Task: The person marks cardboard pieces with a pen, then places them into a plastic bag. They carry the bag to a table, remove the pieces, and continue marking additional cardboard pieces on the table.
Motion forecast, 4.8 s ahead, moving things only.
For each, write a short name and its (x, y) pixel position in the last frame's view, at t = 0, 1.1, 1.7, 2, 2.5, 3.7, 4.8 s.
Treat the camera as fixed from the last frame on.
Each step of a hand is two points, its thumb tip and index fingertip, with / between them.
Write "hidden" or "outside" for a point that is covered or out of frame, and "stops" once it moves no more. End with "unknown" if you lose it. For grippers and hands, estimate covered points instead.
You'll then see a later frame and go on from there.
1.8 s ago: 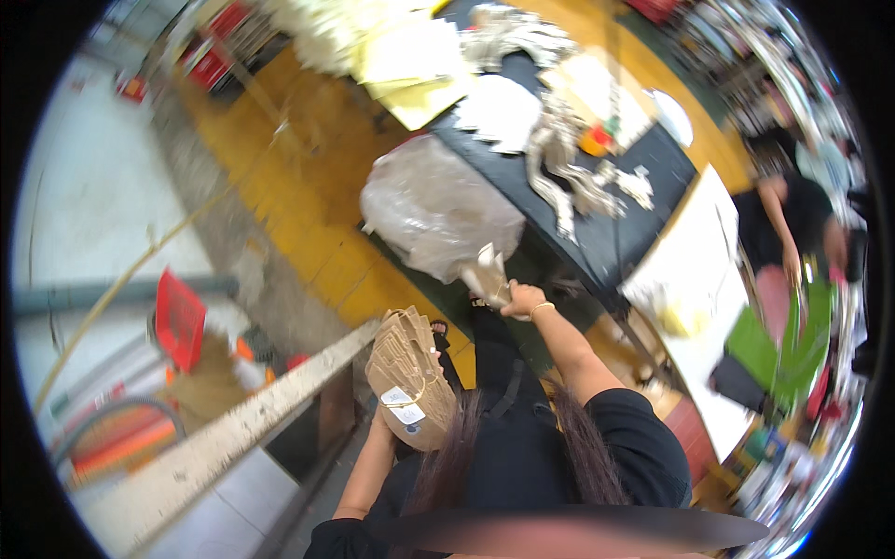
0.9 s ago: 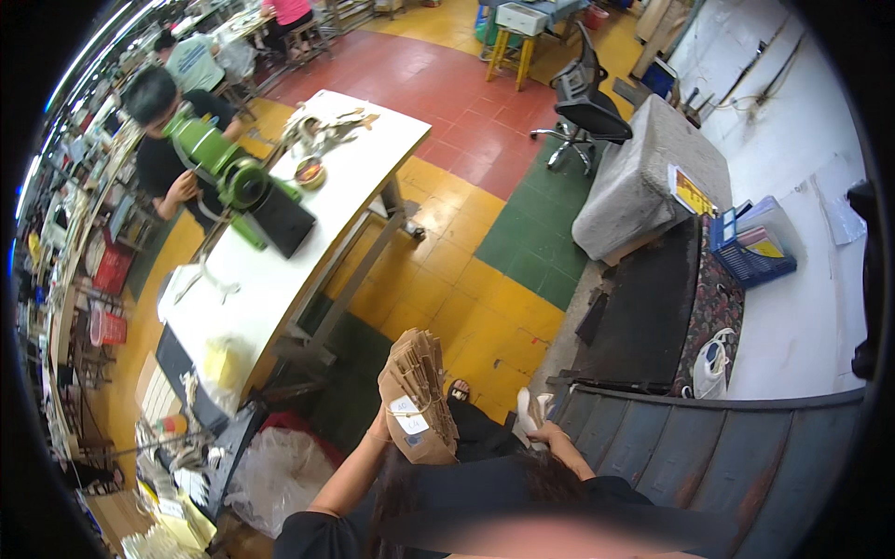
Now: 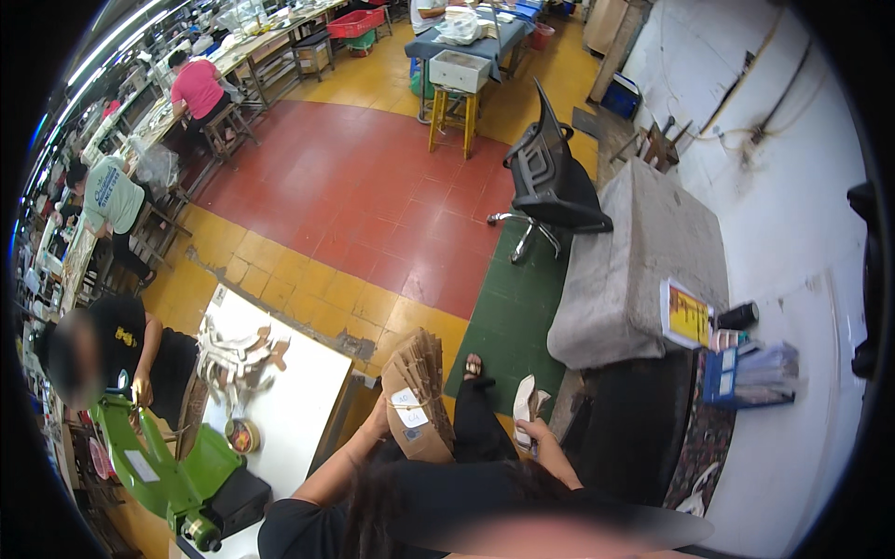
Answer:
large banded bundle of tan cardboard pieces: hidden hidden hidden hidden hidden (146, 184) (70, 267)
small bundle of narrow tan and white pieces: (527, 411) (446, 196) (374, 136) (359, 134) (364, 143) (223, 169) (126, 238)
right hand: (515, 422)/(525, 425) (442, 202)/(457, 205) (375, 138)/(386, 137) (358, 135)/(370, 137) (371, 141)/(376, 145) (225, 168)/(233, 168) (123, 239)/(133, 235)

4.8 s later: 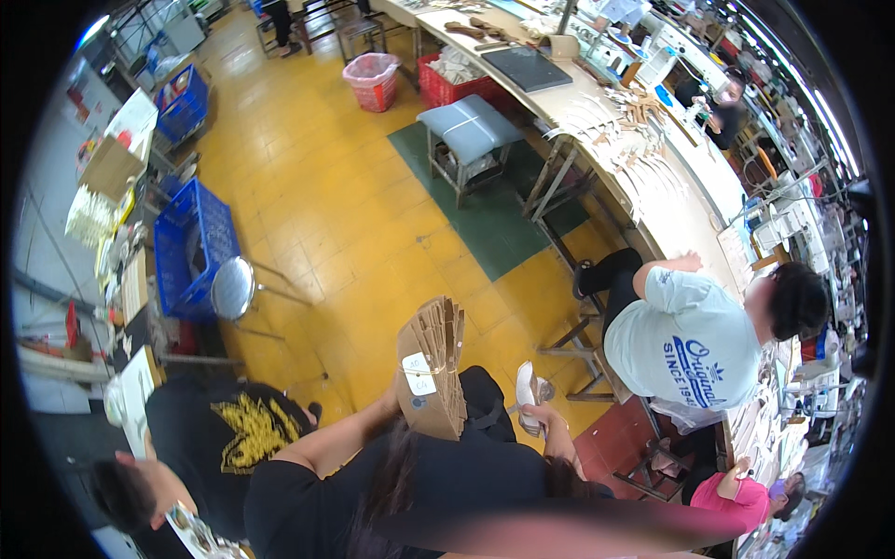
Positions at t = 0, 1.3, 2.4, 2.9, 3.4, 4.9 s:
large banded bundle of tan cardboard pieces: (432, 368) (484, 95) (498, 56) (490, 62) (485, 76) (446, 57)
small bundle of narrow tan and white pieces: (531, 397) (537, 65) (533, 58) stops
slim blue and silver pen: hidden hidden (555, 74) (534, 59) (541, 54) hidden
left hand: (421, 363)/(442, 352) (472, 79)/(478, 87) (494, 49)/(499, 54) (487, 54)/(491, 63) (479, 68)/(486, 78) (445, 60)/(443, 59)
right hand: (520, 408)/(527, 412) (535, 85)/(551, 84) (552, 73)/(557, 75) (544, 63)/(542, 63) (548, 58)/(550, 59) (462, 41)/(442, 36)

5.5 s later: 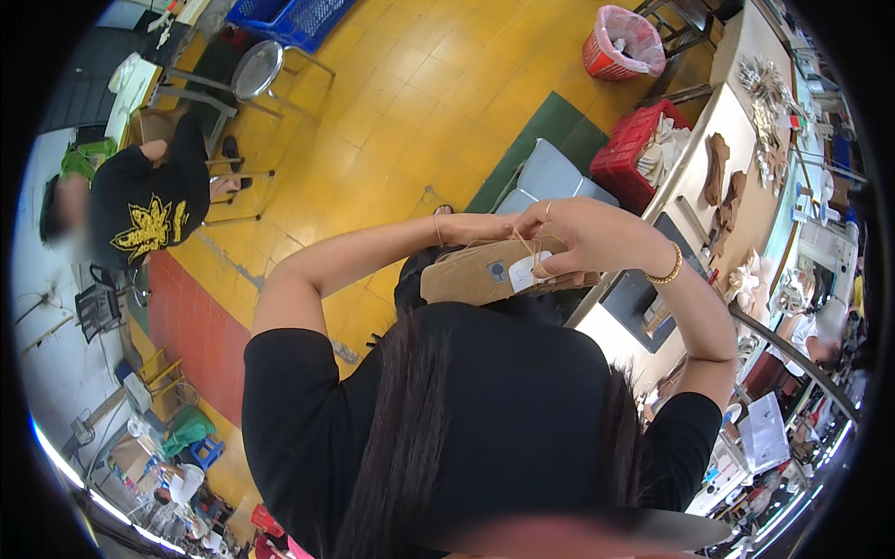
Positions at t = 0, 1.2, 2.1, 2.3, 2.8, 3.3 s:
large banded bundle of tan cardboard pieces: (496, 271) (484, 248) (519, 189) (541, 213) (500, 197) (580, 196)
left hand: (526, 246)/(546, 240) (487, 185)/(512, 217) (518, 152)/(552, 159) (541, 164)/(572, 175) (500, 165)/(516, 166) (562, 162)/(550, 157)
right hand: (542, 267)/(528, 233) (484, 220)/(486, 198) (574, 224)/(570, 131) (598, 226)/(655, 139) (570, 227)/(582, 201) (599, 212)/(606, 208)

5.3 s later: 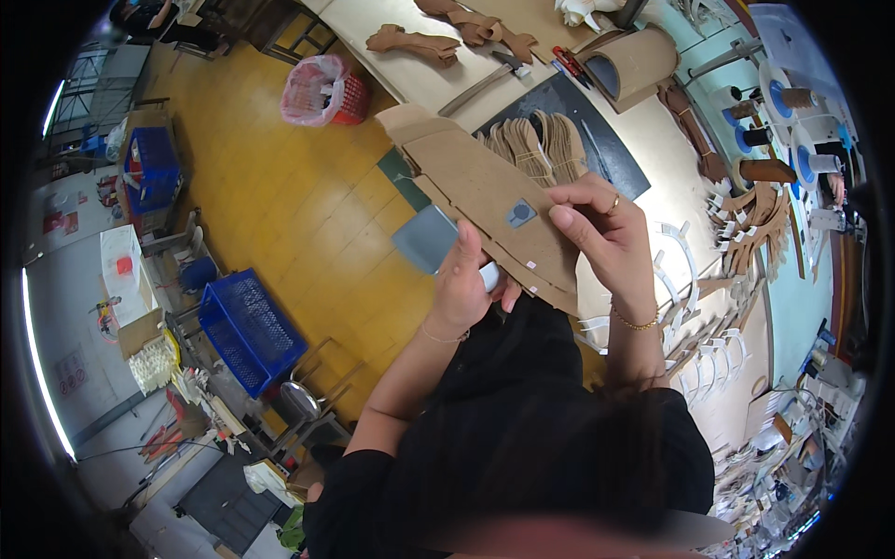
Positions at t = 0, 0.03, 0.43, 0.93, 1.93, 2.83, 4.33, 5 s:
thin stack of tan cardboard pieces with grey logos: (489, 204) (485, 207) (400, 296) (356, 377) (348, 411) (355, 423) (351, 415) (345, 410)
left hand: (455, 220)/(526, 225) (450, 227)/(523, 233) (403, 315)/(472, 281) (365, 409)/(440, 356) (392, 431)/(413, 389) (400, 448)/(428, 396) (361, 444)/(378, 379) (376, 441)/(406, 424)
right hand: (554, 212)/(546, 195) (550, 217)/(542, 201) (464, 280)/(463, 265) (397, 367)/(396, 349) (387, 428)/(370, 400) (386, 450)/(405, 421) (460, 396)/(439, 347) (385, 428)/(386, 388)

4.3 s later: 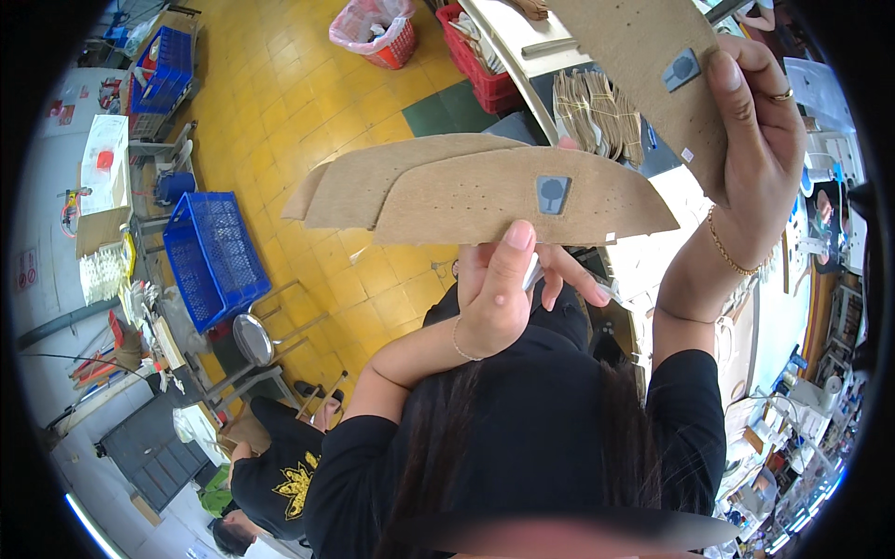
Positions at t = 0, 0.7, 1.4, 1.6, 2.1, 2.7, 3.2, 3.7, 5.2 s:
thin stack of tan cardboard pieces with grey logos: (492, 193) (488, 180) (461, 159) (486, 152) (514, 133) (507, 137) (496, 129) (506, 116) (515, 124)
left hand: (521, 220)/(543, 153) (537, 226)/(575, 212) (489, 189)/(576, 210) (417, 171)/(539, 165) (469, 137)/(541, 127) (428, 122)/(514, 108) (519, 139)/(505, 103) (535, 139)/(540, 149) (533, 177)/(542, 116)
right hand: (731, 77)/(708, 53) (690, 80)/(671, 65) (581, 156)/(598, 133) (601, 161)/(611, 145) (631, 164)/(643, 147) (796, 173)/(790, 145) (796, 156)/(786, 127) (674, 83)/(666, 75) (722, 68)/(709, 54)

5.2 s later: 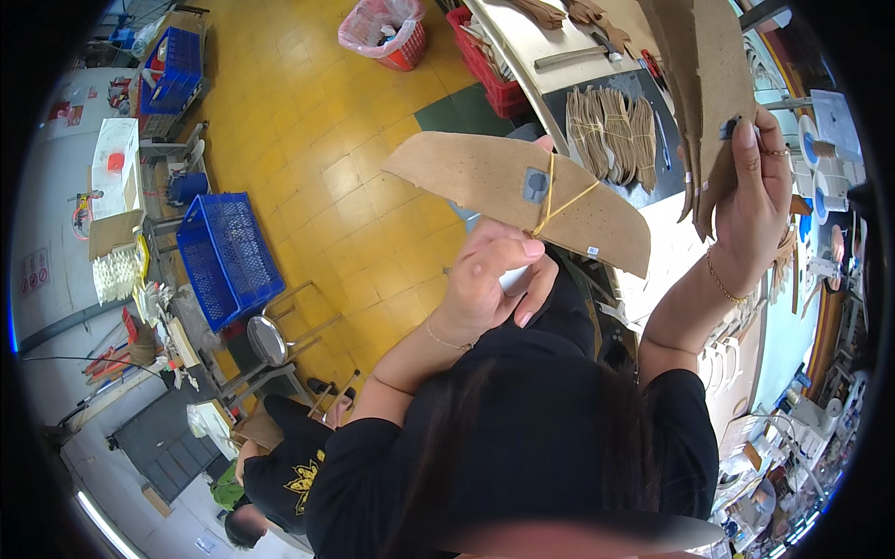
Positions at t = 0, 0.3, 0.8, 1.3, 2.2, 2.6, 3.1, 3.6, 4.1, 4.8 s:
thin stack of tan cardboard pieces with grey logos: (517, 194) (520, 191) (518, 189) (534, 180) (672, 161) (665, 163) (665, 163) (665, 163) hidden hidden
left hand: (534, 247)/(549, 169) (525, 225)/(548, 159) (544, 223)/(535, 153) (542, 220)/(549, 195) outside/(689, 543) (222, 470)/(242, 478) (157, 376)/(148, 374) (138, 232)/(144, 238) (361, 48)/(368, 57) (468, 22)/(466, 23)
right hand: (748, 122)/(735, 101) (736, 124)/(721, 103) (727, 124)/(713, 97) (585, 174)/(581, 148) (668, 173)/(681, 173) (696, 174)/(710, 175) (463, 171)/(467, 161) (465, 183)/(468, 183) (499, 129)/(502, 135) (552, 97)/(573, 102)

